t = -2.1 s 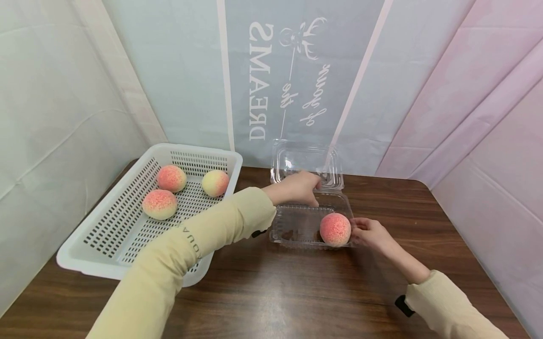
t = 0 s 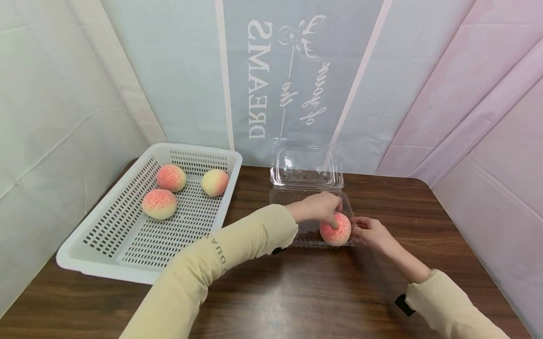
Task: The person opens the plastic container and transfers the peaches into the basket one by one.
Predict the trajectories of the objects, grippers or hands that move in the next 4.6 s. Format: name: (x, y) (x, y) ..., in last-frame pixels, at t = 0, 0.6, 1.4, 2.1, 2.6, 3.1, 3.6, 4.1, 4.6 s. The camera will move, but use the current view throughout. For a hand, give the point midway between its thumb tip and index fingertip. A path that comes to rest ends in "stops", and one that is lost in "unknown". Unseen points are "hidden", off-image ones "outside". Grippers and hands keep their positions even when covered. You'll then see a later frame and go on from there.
pink and yellow peach: (335, 230) (336, 230) (336, 229) (329, 227) (319, 224) (319, 223) (319, 218) (319, 212) (320, 207)
left hand: (343, 222) (345, 226) (351, 230) (346, 227) (336, 228) (337, 227) (335, 222) (332, 218) (337, 209)

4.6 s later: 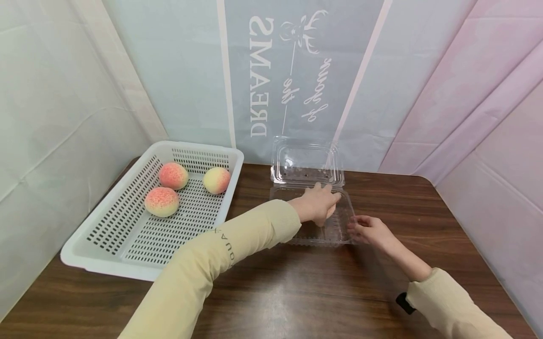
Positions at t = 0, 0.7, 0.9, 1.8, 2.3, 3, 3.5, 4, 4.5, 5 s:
pink and yellow peach: (322, 205) (321, 199) (321, 198) hidden hidden (310, 180) (306, 178) (300, 179) (296, 181) (291, 183)
left hand: (339, 207) (342, 199) (341, 199) (333, 193) (328, 191) (322, 188) (321, 187) (314, 187) (307, 189) (304, 189)

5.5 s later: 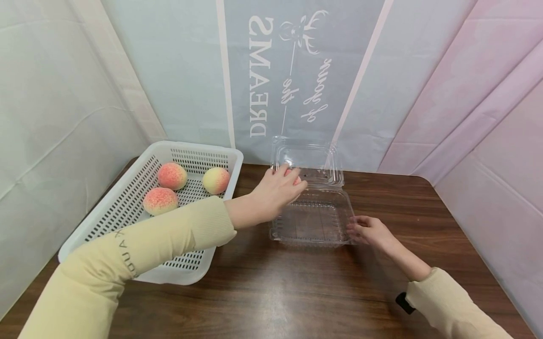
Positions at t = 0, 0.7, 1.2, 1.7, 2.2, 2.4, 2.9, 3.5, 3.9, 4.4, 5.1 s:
pink and yellow peach: (286, 184) (276, 185) (271, 184) (263, 184) (257, 185) (254, 185) (247, 184) (240, 183) (230, 182) (220, 183) (210, 187)
left hand: (297, 191) (287, 192) (281, 190) (273, 190) (264, 190) (260, 190) (255, 189) (246, 190) (240, 186) (228, 188) (221, 186)

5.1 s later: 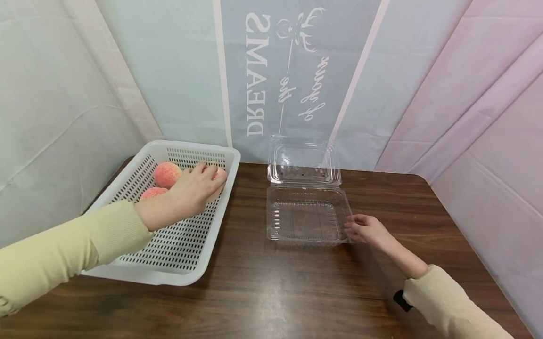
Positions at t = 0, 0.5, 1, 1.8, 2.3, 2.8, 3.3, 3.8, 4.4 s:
pink and yellow peach: (207, 186) (202, 189) (199, 196) (197, 205) stops
left hand: (218, 186) (217, 189) (208, 203) (208, 215) (208, 217) (208, 219) (206, 215) (209, 206) unknown

